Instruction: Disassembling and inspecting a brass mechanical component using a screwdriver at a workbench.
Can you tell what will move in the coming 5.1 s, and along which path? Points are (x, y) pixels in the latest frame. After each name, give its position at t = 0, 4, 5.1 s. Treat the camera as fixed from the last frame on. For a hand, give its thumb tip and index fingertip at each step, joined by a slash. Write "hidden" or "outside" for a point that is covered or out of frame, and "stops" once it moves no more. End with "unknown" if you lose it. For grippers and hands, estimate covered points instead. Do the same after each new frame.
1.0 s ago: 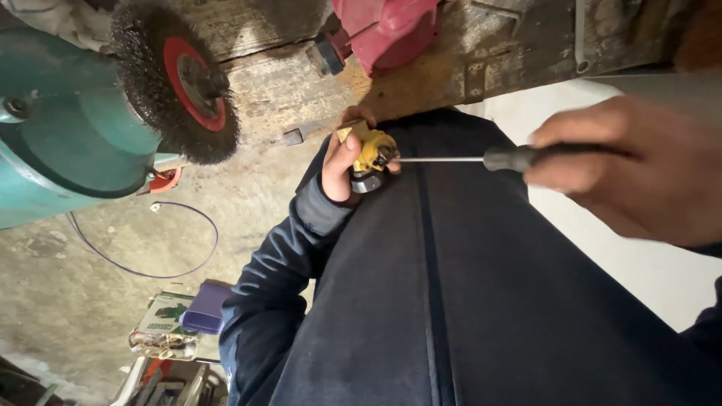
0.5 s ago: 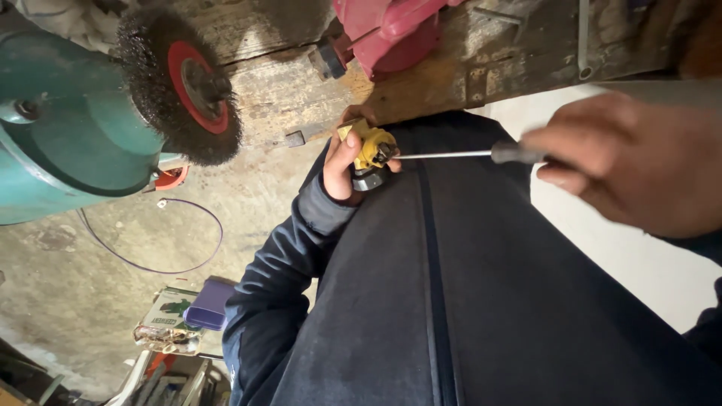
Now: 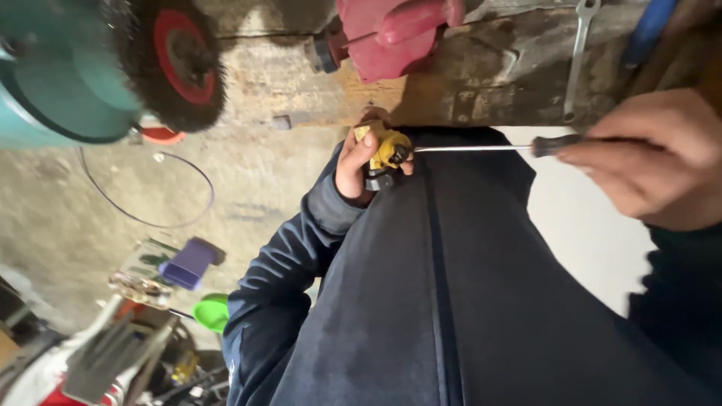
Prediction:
brass valve body: (384, 152) (439, 107) (442, 119)
black and orange screwdriver: (539, 147) hidden outside
left hand: (368, 136)/(391, 117) (404, 75)/(447, 72) (392, 87)/(455, 73)
right hand: (568, 159)/(571, 151) outside (459, 134)/(456, 125)

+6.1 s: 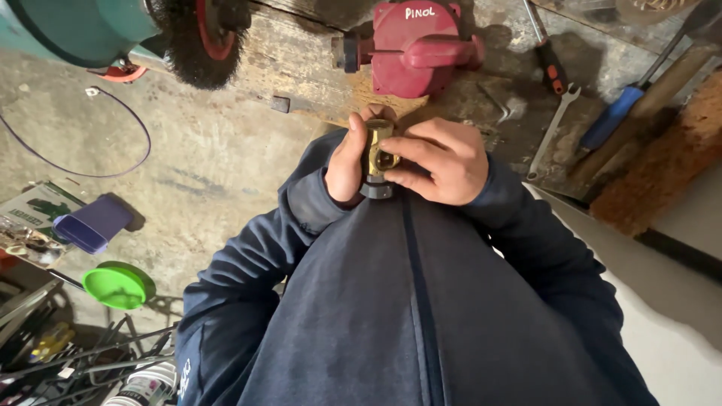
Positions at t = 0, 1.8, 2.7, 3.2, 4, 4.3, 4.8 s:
brass valve body: (380, 157) (407, 150) (384, 153) (393, 157) (388, 134) (385, 133) (364, 124)
black and orange screwdriver: (545, 52) (545, 52) (545, 52) (545, 52) (529, 143) (513, 173) (468, 173)
left hand: (350, 116)/(394, 119) (373, 95)/(426, 112) (351, 132)/(403, 124) (360, 135)/(415, 137) (362, 100)/(401, 96) (366, 120)/(391, 106) (345, 115)/(368, 96)

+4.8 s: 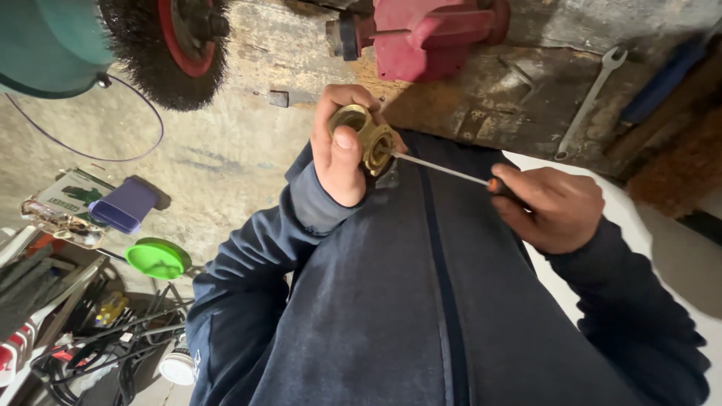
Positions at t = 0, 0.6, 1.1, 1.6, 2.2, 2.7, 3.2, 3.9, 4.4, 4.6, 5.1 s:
brass valve body: (367, 141) (345, 146) (362, 145) (358, 156) (398, 225) (403, 225) (406, 226) (416, 211) (409, 209) (408, 215) (361, 142)
black and orange screwdriver: (487, 184) (482, 183) (510, 201) (491, 189) (477, 179) (483, 177) (528, 151) (456, 146) (459, 148) (455, 142) (512, 196)
left hand: (342, 141)/(370, 104) (281, 131)/(340, 102) (339, 170)/(358, 113) (354, 192)/(351, 125) (435, 262)/(414, 199) (446, 251)/(421, 194) (455, 240)/(422, 194) (442, 258)/(435, 181) (445, 241)/(438, 177) (447, 240)/(441, 179) (387, 136)/(365, 103)
right hand: (496, 194)/(499, 167) (488, 195)/(489, 166) (520, 218)/(519, 183) (492, 199)/(496, 173) (487, 181)/(487, 162) (492, 178)/(500, 160) (501, 155)/(517, 148) (430, 194)/(415, 152) (428, 194)/(418, 157) (429, 192)/(418, 151) (533, 211)/(533, 170)

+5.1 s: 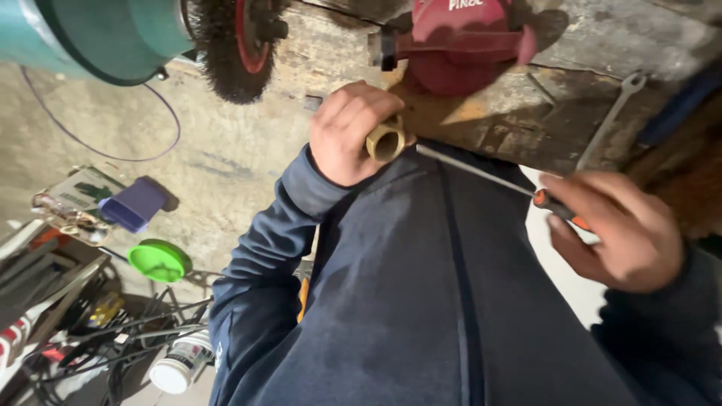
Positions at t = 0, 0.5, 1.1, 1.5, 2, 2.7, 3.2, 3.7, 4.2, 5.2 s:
brass valve body: (388, 141) (391, 149) (395, 159) (364, 91) (361, 161) (396, 187) (362, 169) (395, 175) (389, 168) (438, 207)
black and orange screwdriver: (532, 196) (493, 220) (487, 226) (531, 146) (481, 189) (480, 194) (466, 179) (482, 178) (513, 177) (546, 182)
left hand: (413, 137)/(397, 104) (419, 146)/(405, 111) (425, 167)/(414, 127) (319, 99)/(381, 68) (317, 200)/(376, 134) (335, 213)/(418, 168) (295, 192)/(376, 147) (337, 200)/(413, 155) (331, 190)/(407, 148) (472, 243)/(457, 166)
right hand: (548, 217)/(551, 177) (507, 265)/(556, 269) (526, 278)/(556, 272) (594, 163)/(609, 139) (508, 211)/(540, 194) (462, 210)/(474, 187) (478, 200)/(476, 169) (479, 196)/(483, 166) (528, 190)/(526, 165) (563, 194)/(555, 167)

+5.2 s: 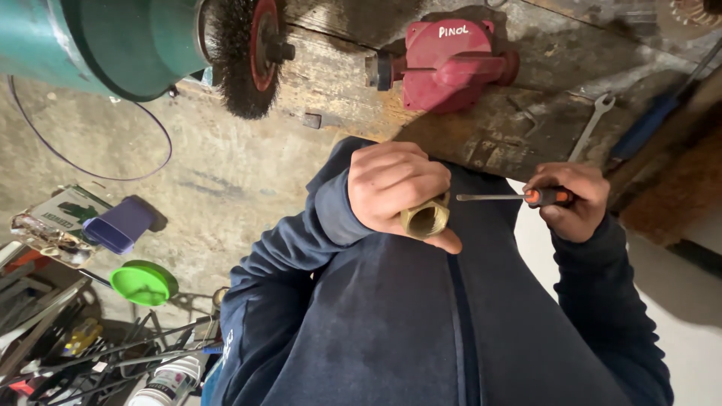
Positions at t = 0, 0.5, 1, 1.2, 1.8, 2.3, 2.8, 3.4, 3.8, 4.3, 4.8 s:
brass valve body: (425, 218) (417, 210) (411, 205) (415, 206) (412, 211) (408, 210) (414, 220) (413, 220) (409, 225) (416, 220) (412, 225)
black and orange screwdriver: (526, 197) (553, 222) (515, 238) (523, 245) (517, 244) (513, 241) (524, 256) (513, 251) (535, 263) (521, 255) (508, 257)
left hand: (458, 253)/(443, 180) (443, 237)/(428, 181) (430, 217)/(411, 181) (430, 220)/(414, 182) (419, 221)/(409, 188) (411, 221)/(410, 187) (430, 227)/(417, 193) (433, 228)/(421, 192) (432, 220)/(429, 191) (410, 213)/(433, 195) (406, 215)/(419, 201)
right hand: (542, 208)/(534, 183) (575, 243)/(575, 209) (535, 270)/(525, 234) (541, 271)/(536, 238) (532, 271)/(523, 235) (529, 259)/(525, 234) (543, 281)/(533, 246) (526, 273)/(524, 241) (552, 282)/(534, 243) (535, 276)/(529, 240) (523, 281)/(519, 246)

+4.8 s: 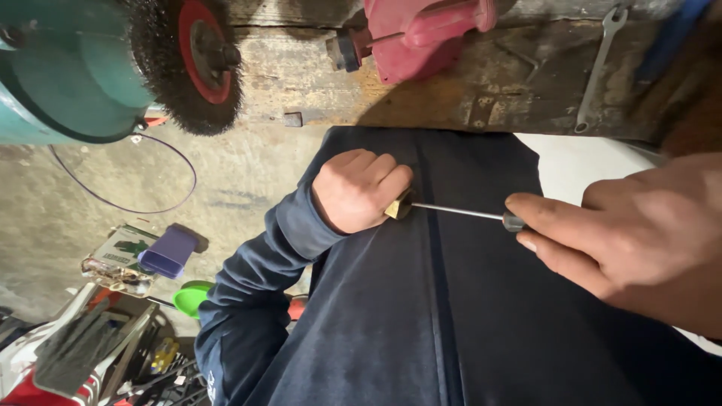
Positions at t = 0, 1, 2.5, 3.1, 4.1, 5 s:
brass valve body: (399, 205) (390, 205) (392, 210) (391, 208) (387, 192) (376, 145)
black and orange screwdriver: (507, 220) (495, 220) (515, 221) (497, 220) (489, 210) (501, 145)
left hand: (392, 195)/(400, 178) (384, 193)/(386, 176) (385, 200)/(393, 180) (388, 196)/(387, 184) (390, 173)/(381, 164) (397, 145)/(385, 133)
right hand: (529, 244)/(517, 206) (508, 241)/(496, 207) (544, 254)/(512, 212) (516, 242)/(494, 208) (497, 225)/(490, 193) (523, 166)/(513, 146)

